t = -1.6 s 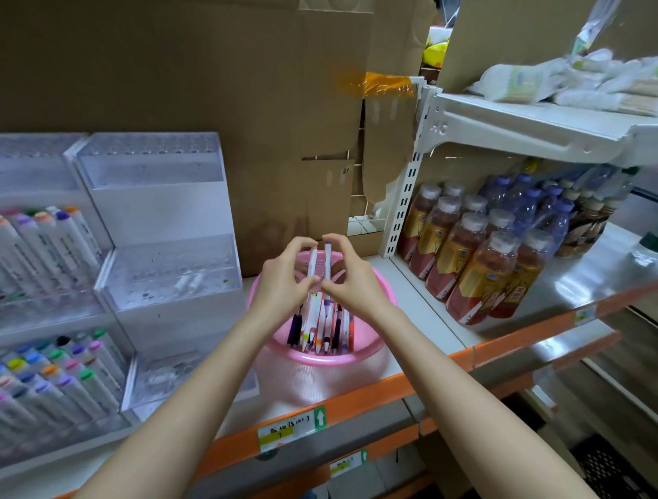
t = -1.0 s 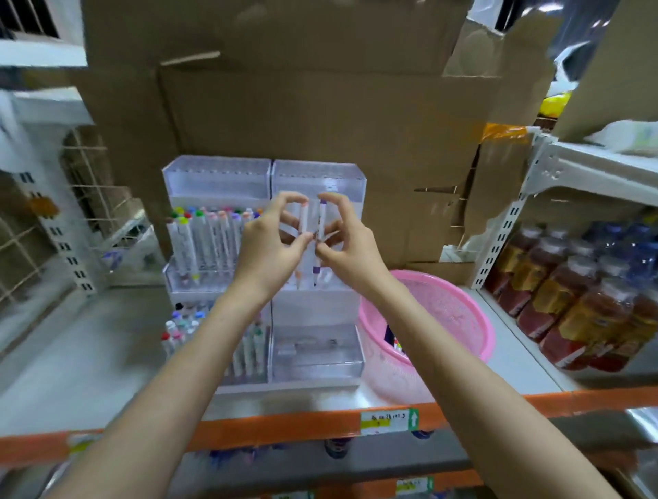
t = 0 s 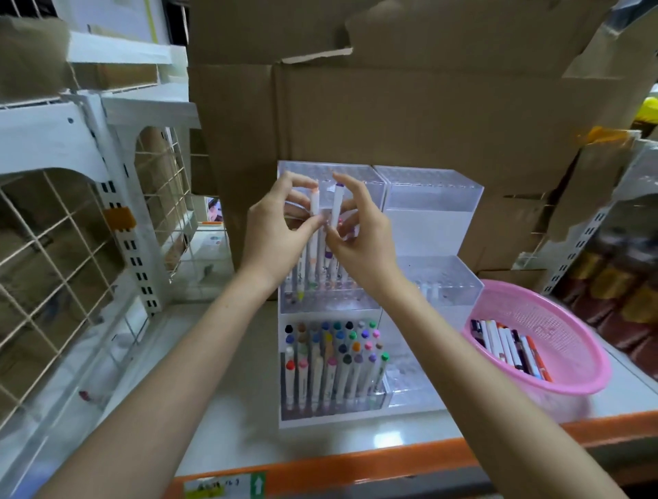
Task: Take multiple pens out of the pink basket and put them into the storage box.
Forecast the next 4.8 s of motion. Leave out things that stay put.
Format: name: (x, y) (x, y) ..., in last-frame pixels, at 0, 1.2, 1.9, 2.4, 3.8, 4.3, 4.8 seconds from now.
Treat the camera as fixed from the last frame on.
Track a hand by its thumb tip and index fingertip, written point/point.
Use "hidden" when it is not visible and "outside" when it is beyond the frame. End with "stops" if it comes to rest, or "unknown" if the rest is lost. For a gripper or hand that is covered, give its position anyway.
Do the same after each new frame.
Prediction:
white pen with peach cap: (314, 230) (314, 265) stops
white pen with purple cap: (333, 223) (331, 245) (325, 255) (325, 265) (335, 266) stops
left hand: (328, 215)/(317, 186) (320, 240)/(313, 232) (303, 254)/(308, 232) (298, 257)/(309, 229) (531, 309)/(517, 290) (503, 343)/(496, 336) (506, 347)/(496, 341)
right hand: (327, 223)/(336, 175) (326, 244)/(332, 197) (324, 253)/(326, 210) (320, 259)/(324, 224) (529, 307)/(527, 279) (539, 346)/(523, 326) (534, 345)/(526, 343)

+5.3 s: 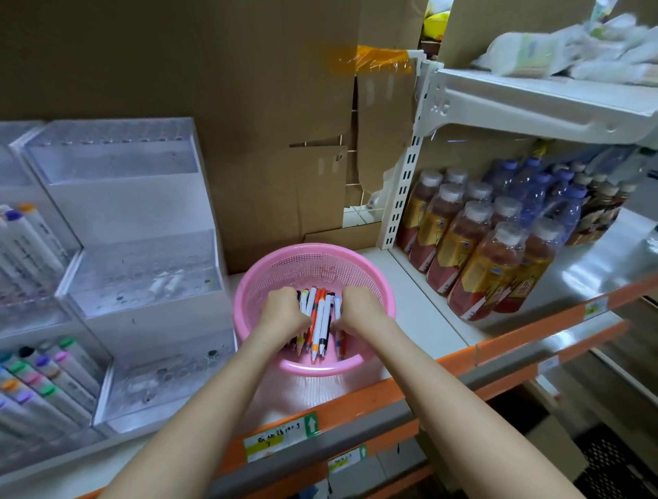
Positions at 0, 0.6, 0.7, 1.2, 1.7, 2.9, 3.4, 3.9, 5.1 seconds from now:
white pen with yellow cap: (308, 309) (305, 301) (307, 293) (280, 265) (60, 251) outside outside outside outside
white pen with light blue cap: (337, 311) (326, 302) (324, 296) (304, 261) (110, 250) outside outside outside outside
left hand: (305, 320)/(303, 314) (308, 302)/(310, 273) (309, 299)/(313, 259) (283, 272)/(285, 229) (58, 236)/(25, 175) outside outside outside outside
right hand: (338, 322)/(345, 311) (323, 304)/(336, 302) (319, 297)/(325, 297) (300, 270)/(295, 223) (87, 251)/(64, 186) outside outside outside outside

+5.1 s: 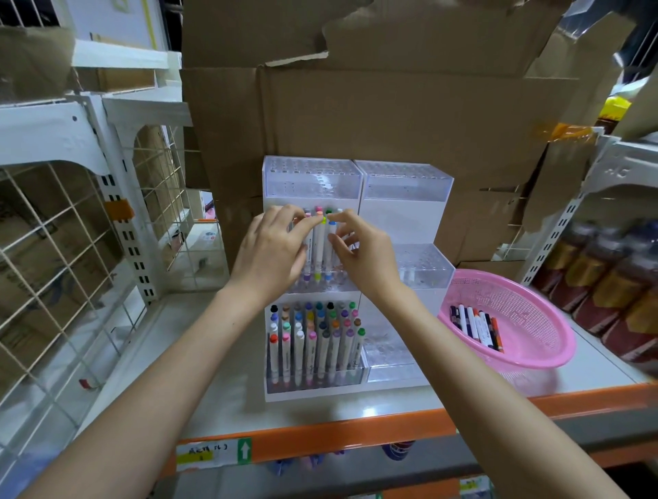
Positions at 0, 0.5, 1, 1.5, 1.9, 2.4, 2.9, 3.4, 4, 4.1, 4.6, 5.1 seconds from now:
white pen with red cap: hidden hidden hidden hidden hidden hidden hidden (477, 327) (479, 312) (481, 300) (491, 256) (365, 216)
white pen with black cap: hidden hidden hidden hidden hidden hidden hidden (499, 335) (496, 317) (501, 309) (493, 259) (386, 221)
left hand: (300, 247)/(312, 215) (317, 228)/(316, 225) (473, 265)/(463, 243) (491, 309)/(485, 299) (473, 325)/(464, 316) (475, 332)/(477, 321) (479, 333)/(477, 325) (476, 325)/(474, 325) (478, 320)/(477, 321) (482, 311)/(482, 304) (493, 264)/(506, 219) (368, 205)/(364, 167)
right hand: (332, 235)/(330, 218) (410, 242)/(410, 221) (477, 267)/(473, 250) (523, 317)/(510, 300) (486, 325)/(487, 315) (489, 329)/(505, 325) (490, 332)/(506, 324) (495, 332)/(512, 322) (491, 319)/(491, 296) (496, 311)/(492, 282) (491, 263)/(494, 227) (385, 221)/(389, 181)

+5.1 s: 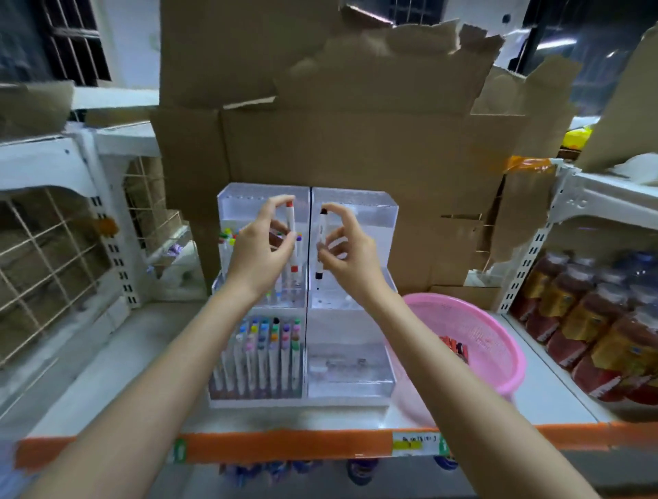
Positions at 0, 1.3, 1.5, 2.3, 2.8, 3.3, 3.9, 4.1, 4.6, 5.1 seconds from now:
white pen with red cap: (292, 239) (287, 250) (287, 251) (288, 269) stops
white pen with black cap: (321, 244) (303, 245) (303, 248) (301, 249) (299, 263) stops
left hand: (299, 229)/(294, 196) (294, 244)/(290, 217) (291, 237)/(288, 219) (284, 262)/(286, 239) (270, 258)/(284, 236) (267, 265)/(282, 237) (319, 268)/(326, 255) (373, 297)/(384, 287) (441, 345)/(442, 334) (436, 353)/(429, 347)
right hand: (321, 244)/(323, 208) (300, 242)/(309, 212) (302, 246)/(310, 215) (301, 248)/(307, 217) (301, 263)/(301, 233) (300, 259)/(299, 240) (334, 264)/(339, 256) (390, 288)/(388, 278) (472, 345)/(473, 335) (442, 353)/(450, 350)

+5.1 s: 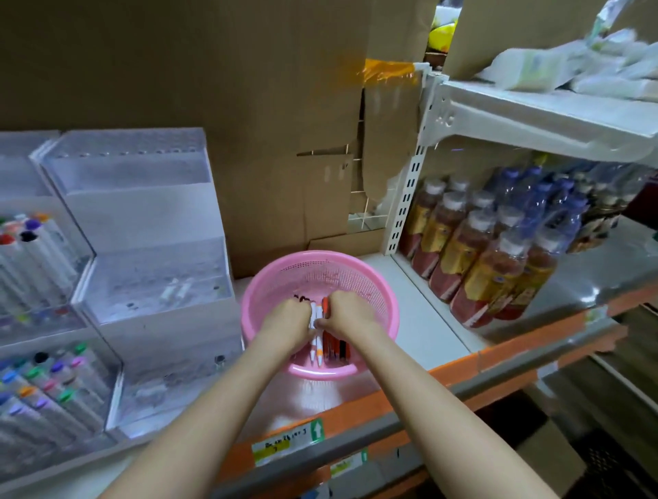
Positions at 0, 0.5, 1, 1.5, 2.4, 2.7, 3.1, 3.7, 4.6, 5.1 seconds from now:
white pen with brown cap: (313, 334) (312, 316) (311, 298) (255, 261) outside outside outside outside outside outside
white pen with orange cap: (319, 339) (321, 315) (323, 291) (269, 258) outside outside outside outside outside outside
left hand: (312, 323)/(306, 317) (307, 320)/(313, 322) (310, 301)/(310, 301) (260, 256)/(261, 210) outside outside outside outside outside outside
right hand: (320, 321)/(329, 314) (324, 314)/(330, 311) (319, 289)/(320, 278) (272, 252)/(267, 211) outside outside outside outside outside outside

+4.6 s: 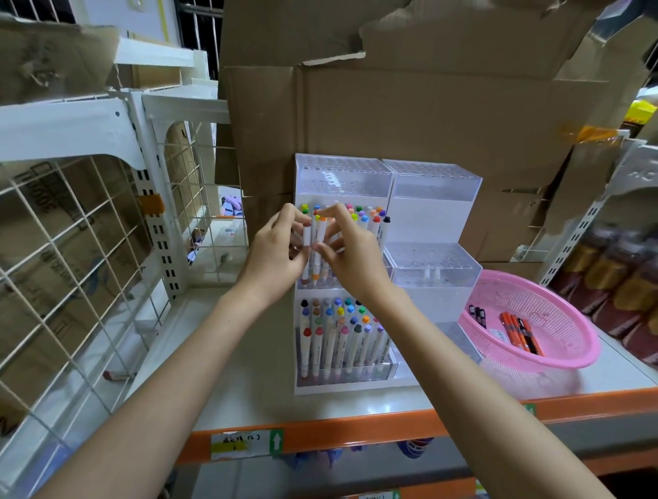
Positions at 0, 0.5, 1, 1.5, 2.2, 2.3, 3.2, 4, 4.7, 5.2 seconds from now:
dark blue gel pen: (472, 315) (472, 315) (472, 315) hidden hidden hidden (489, 318) (510, 284) (416, 313) (412, 329)
orange-red gel pen: hidden hidden hidden hidden hidden hidden (521, 337) (524, 293) (422, 313) (422, 331)
left hand: (310, 246)/(306, 224) (305, 249)/(307, 224) (313, 233)/(310, 218) (454, 254)/(449, 238) (496, 315)/(490, 307) (487, 315)/(484, 315) (487, 319)/(488, 314) (510, 267)/(513, 261) (420, 294)/(418, 291) (418, 315)/(410, 309)
right hand: (317, 243)/(319, 213) (318, 243)/(317, 216) (329, 238)/(327, 209) (451, 259)/(448, 237) (524, 323)/(513, 303) (531, 326)/(522, 316) (518, 331)/(521, 314) (520, 281)/(519, 268) (417, 298)/(418, 281) (418, 319)/(419, 304)

